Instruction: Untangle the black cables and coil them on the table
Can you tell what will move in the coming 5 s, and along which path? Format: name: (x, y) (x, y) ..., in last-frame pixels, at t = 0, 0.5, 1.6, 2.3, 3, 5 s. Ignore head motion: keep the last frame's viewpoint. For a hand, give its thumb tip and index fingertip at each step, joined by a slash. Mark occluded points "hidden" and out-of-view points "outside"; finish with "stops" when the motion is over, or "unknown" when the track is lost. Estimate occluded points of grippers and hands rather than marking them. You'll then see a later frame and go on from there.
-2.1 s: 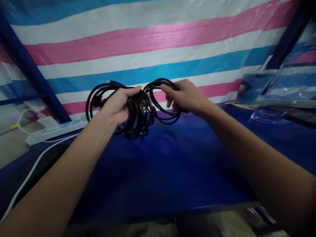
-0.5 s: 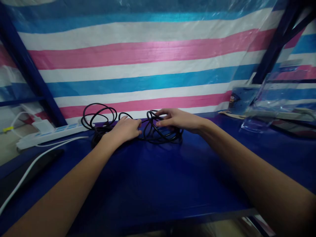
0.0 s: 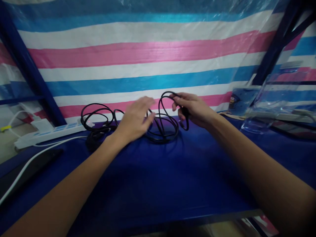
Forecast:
thick black HDMI cable: (165, 120) (176, 110) (156, 122) (162, 121) (162, 122) (165, 111)
black HDMI cable: hidden (137, 127) (128, 120) (132, 121) (136, 121) (128, 126)
left hand: (154, 113)/(155, 104) (148, 136)/(142, 133) (165, 118)/(159, 109) (122, 110)/(124, 104) (168, 135)/(163, 135) (115, 128)/(118, 127)
right hand: (174, 100)/(172, 100) (215, 80)/(213, 89) (155, 121)/(155, 129) (191, 81)/(185, 94) (172, 117)/(169, 114) unknown

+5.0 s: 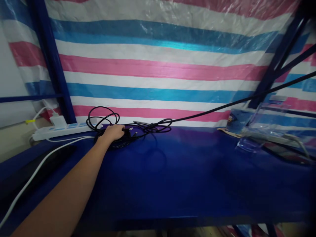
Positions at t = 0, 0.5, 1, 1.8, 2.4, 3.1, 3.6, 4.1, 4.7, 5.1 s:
thick black HDMI cable: (170, 121) (168, 109) (223, 177) (156, 119) (140, 108) (128, 71) (124, 121) (135, 127) (146, 127) (155, 126)
black HDMI cable: (136, 130) (138, 129) (151, 138) (153, 133) (153, 133) (177, 144) (188, 128) (182, 130) stops
black HDMI cable: (113, 138) (119, 137) stops
left hand: (124, 131)/(125, 131) (124, 134)/(126, 131) (152, 126)/(157, 121) (157, 91)/(164, 89) (125, 110)/(126, 106) (104, 67)/(112, 70) (112, 108)/(110, 110) (124, 109)/(124, 108) unknown

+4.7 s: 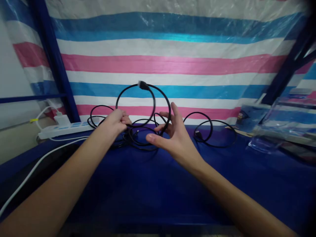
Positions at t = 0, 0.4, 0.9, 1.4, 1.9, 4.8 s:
thick black HDMI cable: (146, 126) (156, 125) (161, 145) (166, 137) (160, 118) (180, 138)
right hand: (150, 131)/(169, 99) (175, 102)/(169, 107) (163, 119)/(163, 125) (167, 112)/(166, 117) (188, 145)/(177, 140) (176, 121)/(174, 126)

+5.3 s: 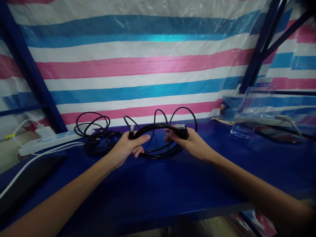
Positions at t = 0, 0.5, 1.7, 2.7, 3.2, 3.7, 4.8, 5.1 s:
thick black HDMI cable: (158, 140) (163, 142) (165, 145) (170, 135) (163, 143) (176, 152) (178, 143) (178, 143)
black HDMI cable: (163, 120) (163, 120) (163, 120) (163, 120) (163, 120) (163, 120) (163, 120) (151, 121)
left hand: (151, 136)/(137, 149) (156, 143)/(145, 154) (172, 142)/(155, 155) (157, 121)/(146, 140) (155, 130)/(145, 147) (166, 140)/(161, 140) (145, 119)/(141, 115) (136, 105)/(130, 106)
right hand: (169, 134)/(166, 134) (169, 138)/(175, 146) (166, 142)/(178, 144) (173, 128)/(182, 140) (169, 127)/(177, 139) (179, 140)/(183, 139) (191, 113)/(194, 111) (166, 109)/(164, 114)

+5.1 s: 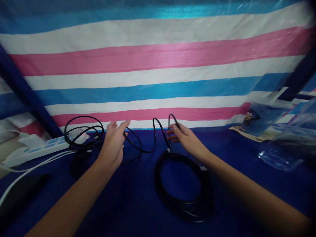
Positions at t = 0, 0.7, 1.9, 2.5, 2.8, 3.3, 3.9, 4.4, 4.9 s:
black HDMI cable: (151, 137) (132, 78) (164, 105) (167, 129) (167, 131) (164, 127) (165, 132) (171, 135) (180, 168)
left hand: (130, 120)/(122, 120) (99, 35)/(82, 53) (158, 98)/(151, 105) (162, 125)/(156, 133) (165, 132)/(154, 139) (160, 121)/(150, 130) (166, 120)/(158, 128) (174, 145)/(161, 143) (171, 189)/(164, 178)

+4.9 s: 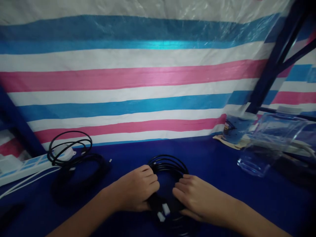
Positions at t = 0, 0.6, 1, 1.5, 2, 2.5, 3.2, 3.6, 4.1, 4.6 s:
black HDMI cable: (168, 181) (168, 186) (167, 190) stops
black HDMI cable: (80, 176) (80, 176) (80, 176) (80, 176) (77, 182) (109, 163) (168, 86) (153, 89) (143, 99) (193, 77)
thin black cable: (70, 148) (70, 148) (70, 148) (70, 148) (70, 148) (57, 160) (61, 163) (56, 164) (74, 172) (74, 172)
left hand: (157, 206)/(151, 195) (149, 158)/(150, 154) (148, 168)/(150, 167) (139, 162)/(139, 168) (92, 183)/(86, 190) (91, 166)/(99, 166) (49, 153)/(50, 153) (116, 167)/(130, 161) (77, 152)/(82, 130) (111, 109)/(115, 103)
right hand: (178, 212)/(181, 202) (183, 161)/(175, 153) (175, 166)/(167, 160) (179, 158)/(174, 151) (181, 154)/(177, 151) (87, 150)/(86, 159) (192, 62)/(186, 71) (179, 53)/(170, 71) (182, 66)/(169, 87) (254, 53)/(243, 68)

